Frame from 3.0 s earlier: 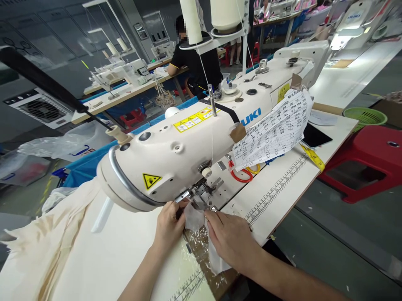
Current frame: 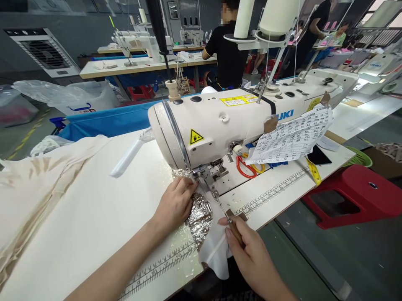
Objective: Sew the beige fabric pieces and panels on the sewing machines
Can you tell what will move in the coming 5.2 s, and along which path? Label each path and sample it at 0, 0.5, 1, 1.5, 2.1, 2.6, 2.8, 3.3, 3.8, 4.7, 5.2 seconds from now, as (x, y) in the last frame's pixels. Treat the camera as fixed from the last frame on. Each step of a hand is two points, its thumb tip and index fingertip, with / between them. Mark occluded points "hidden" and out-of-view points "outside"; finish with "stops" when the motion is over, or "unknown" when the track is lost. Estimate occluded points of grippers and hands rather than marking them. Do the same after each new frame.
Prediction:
sheer beige fabric piece: (215, 233) (211, 227) (206, 225) (197, 226) (198, 218) (196, 207) stops
wooden-handled awl: (232, 225) (224, 213) (218, 208) (204, 217) (217, 216) hidden hidden hidden hidden hidden hidden
left hand: (190, 192)/(199, 184) (188, 192)/(198, 183) (190, 193)/(199, 185) (192, 190)/(199, 182) (191, 183)/(194, 185) (194, 181)/(192, 184) (194, 181)/(193, 185) (195, 180)/(194, 185) (195, 181)/(193, 184) stops
right hand: (228, 229)/(219, 227) (222, 217)/(213, 214) (217, 211)/(209, 207) (207, 221)/(195, 214) (218, 222)/(211, 210) (213, 203)/(208, 198) (212, 203)/(207, 198) stops

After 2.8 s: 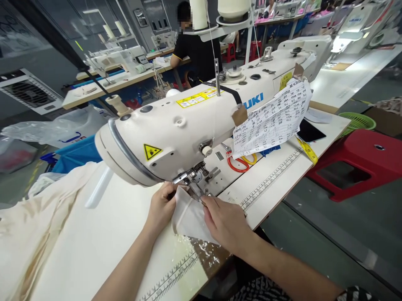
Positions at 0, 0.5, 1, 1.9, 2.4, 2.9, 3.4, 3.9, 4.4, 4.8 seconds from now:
sheer beige fabric piece: (190, 216) (190, 217) (190, 216) (191, 216) (192, 216) (191, 215) (193, 221) (205, 237) (208, 232) (209, 228)
wooden-handled awl: hidden hidden hidden hidden hidden hidden hidden (225, 238) (221, 234) (218, 225)
left hand: (183, 189)/(185, 192) (184, 188)/(186, 192) (185, 189)/(186, 192) (183, 191)/(184, 191) (184, 191)/(185, 189) (182, 190)/(182, 193) (183, 195)/(190, 194) (190, 207)/(198, 191) (189, 210)/(195, 192) (192, 211)/(192, 191)
right hand: (207, 207)/(202, 203) (206, 207)/(201, 199) (207, 208)/(201, 202) (206, 208)/(201, 202) (205, 207)/(201, 201) (206, 206)/(201, 200) (209, 210)/(203, 200) (235, 243)/(224, 239) (230, 238)/(218, 233) (226, 231)/(217, 225)

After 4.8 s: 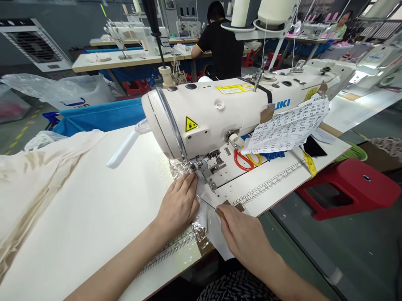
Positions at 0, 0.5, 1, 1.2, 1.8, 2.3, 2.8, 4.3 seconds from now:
sheer beige fabric piece: (209, 212) (207, 208) (202, 197) (199, 192) (193, 184) (185, 178) (181, 173) (169, 162)
wooden-handled awl: (218, 212) (214, 207) (207, 201) (206, 198) (211, 208) (232, 198) (231, 199) hidden
right hand: (225, 218)/(216, 211) (221, 214)/(213, 208) (213, 208)/(207, 202) (211, 205)/(206, 200) (216, 212)/(210, 215) (229, 202)/(224, 203) (230, 202)/(224, 203) (204, 201)/(198, 193)

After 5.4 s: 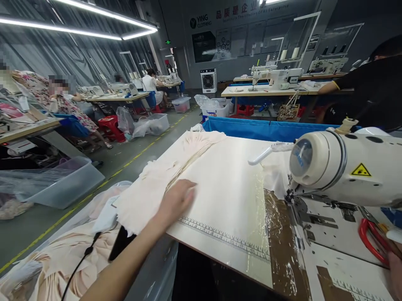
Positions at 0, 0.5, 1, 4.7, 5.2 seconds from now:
wooden-handled awl: hidden hidden (286, 250) outside outside
sheer beige fabric piece: hidden (174, 166) (193, 181) outside (314, 292)
left hand: (191, 191)/(196, 188) (156, 190)/(154, 193) (193, 204)/(193, 211) (294, 234)/(295, 220) (286, 222)/(290, 215)

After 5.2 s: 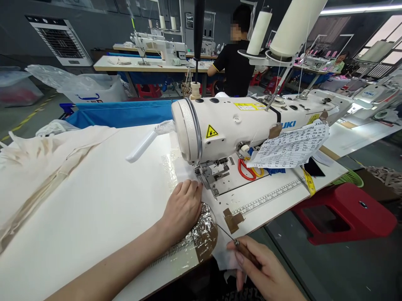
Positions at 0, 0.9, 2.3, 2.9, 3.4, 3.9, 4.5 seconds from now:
wooden-handled awl: (241, 247) (235, 248) (226, 245) hidden hidden hidden hidden
sheer beige fabric piece: (223, 238) (213, 224) (208, 237) (205, 206) stops
left hand: (198, 196)/(201, 186) (196, 191)/(199, 178) (193, 181)/(196, 182) (196, 182)/(197, 182) stops
right hand: (236, 251)/(225, 252) (231, 249)/(219, 250) (235, 263)/(214, 243) (215, 206)/(211, 194) (212, 203)/(207, 192) stops

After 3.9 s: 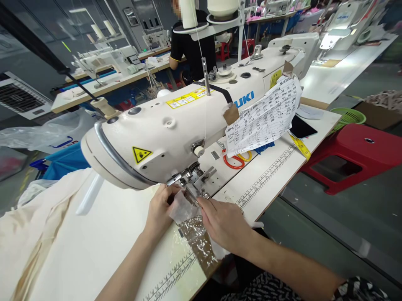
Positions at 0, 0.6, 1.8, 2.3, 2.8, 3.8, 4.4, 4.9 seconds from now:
wooden-handled awl: hidden hidden (241, 253) (243, 250) (234, 246) (219, 225) (208, 216) (202, 213)
sheer beige fabric piece: (195, 216) (197, 216) (223, 236) (224, 238) (220, 249) (211, 243) (206, 236) (197, 231)
left hand: (181, 192)/(180, 195) (182, 193)/(181, 193) (180, 207)/(190, 194) (177, 212)/(190, 194) (175, 208)/(188, 193) (175, 203)/(188, 195) (179, 205)/(189, 196) (179, 203)/(186, 191)
right hand: (204, 210)/(197, 199) (204, 209)/(197, 198) (249, 260)/(242, 269) (244, 256)/(236, 260) (229, 259)/(224, 259) (220, 232)/(215, 238) (212, 221)/(208, 226) (205, 218)/(202, 225)

